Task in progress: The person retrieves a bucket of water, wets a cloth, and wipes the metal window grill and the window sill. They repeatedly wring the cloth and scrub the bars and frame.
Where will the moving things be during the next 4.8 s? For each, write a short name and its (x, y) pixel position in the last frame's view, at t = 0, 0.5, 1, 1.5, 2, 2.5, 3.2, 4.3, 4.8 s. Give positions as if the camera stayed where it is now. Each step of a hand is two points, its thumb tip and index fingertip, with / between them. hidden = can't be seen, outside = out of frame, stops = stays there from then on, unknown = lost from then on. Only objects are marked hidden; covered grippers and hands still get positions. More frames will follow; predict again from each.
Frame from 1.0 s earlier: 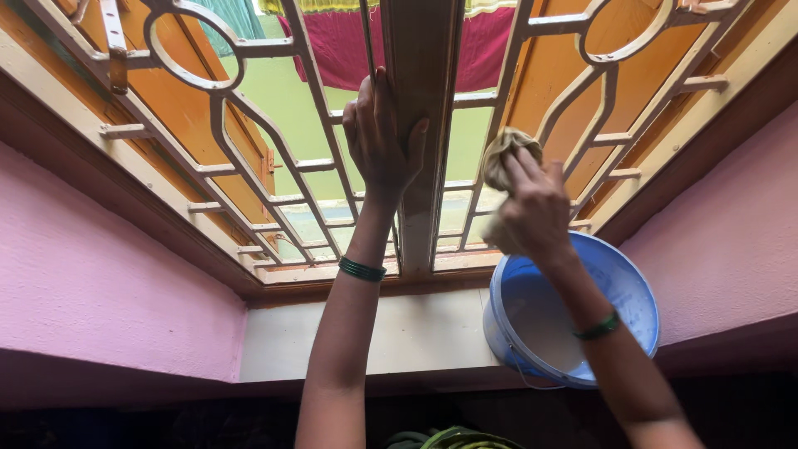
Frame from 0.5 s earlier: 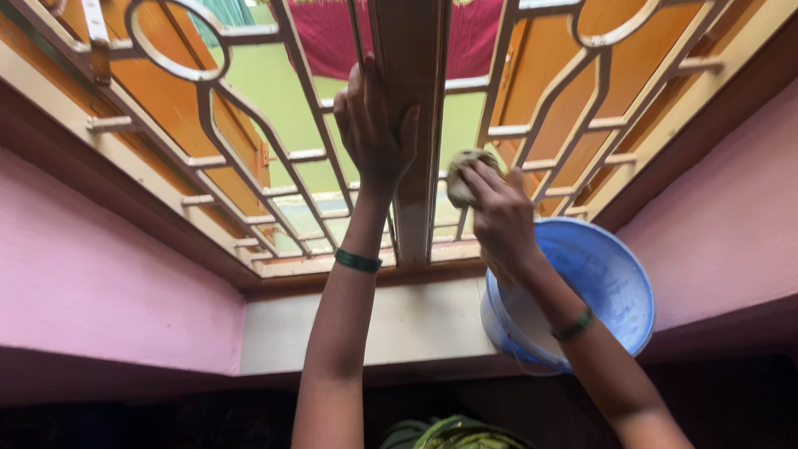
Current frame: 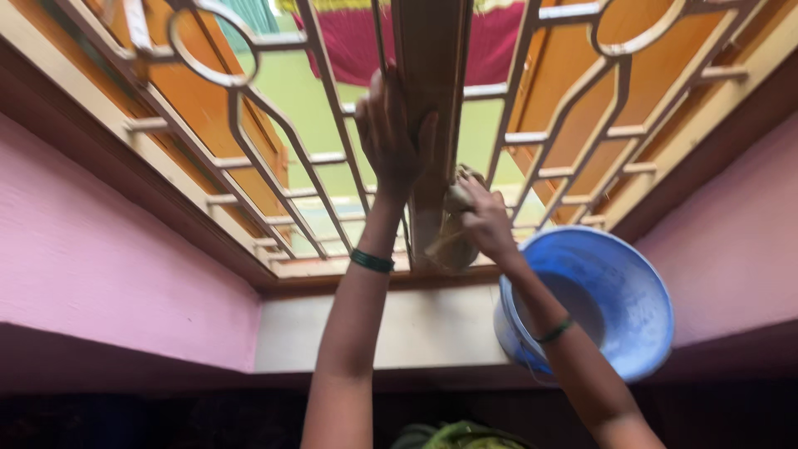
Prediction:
beige cleaning cloth: (456, 212) (442, 195) (430, 41) (425, 154) (425, 242) (435, 107) (419, 248) (440, 235) (414, 248)
left hand: (433, 108)/(386, 68) (401, 109)/(387, 67) (325, 144)/(316, 114) (322, 154)/(320, 139) (323, 153)/(326, 150) (319, 150)/(322, 150) (318, 151)/(323, 157) stops
right hand: (472, 212)/(462, 183) (423, 219)/(423, 191) (412, 73)/(419, 12) (389, 175)/(406, 145) (401, 255)/(414, 237) (406, 140)/(431, 109) (405, 261)/(424, 239) (437, 236)/(441, 222) (399, 247)/(426, 236)

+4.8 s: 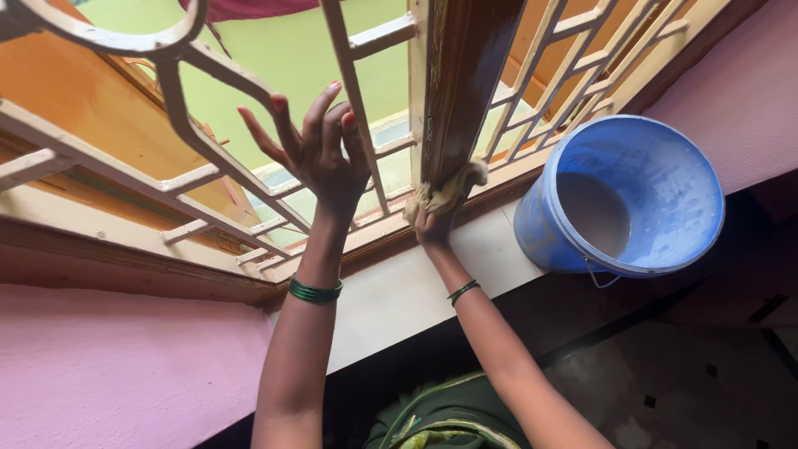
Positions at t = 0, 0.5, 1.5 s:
beige cleaning cloth: (444, 193) (441, 216) (714, 205)
blue plastic bucket: (621, 200) (621, 200) (592, 211)
left hand: (348, 113)/(353, 113) (346, 105)/(347, 107) (562, 210)/(530, 187)
right hand: (425, 196)/(454, 176) (430, 216)/(443, 208) (793, 189)/(764, 169)

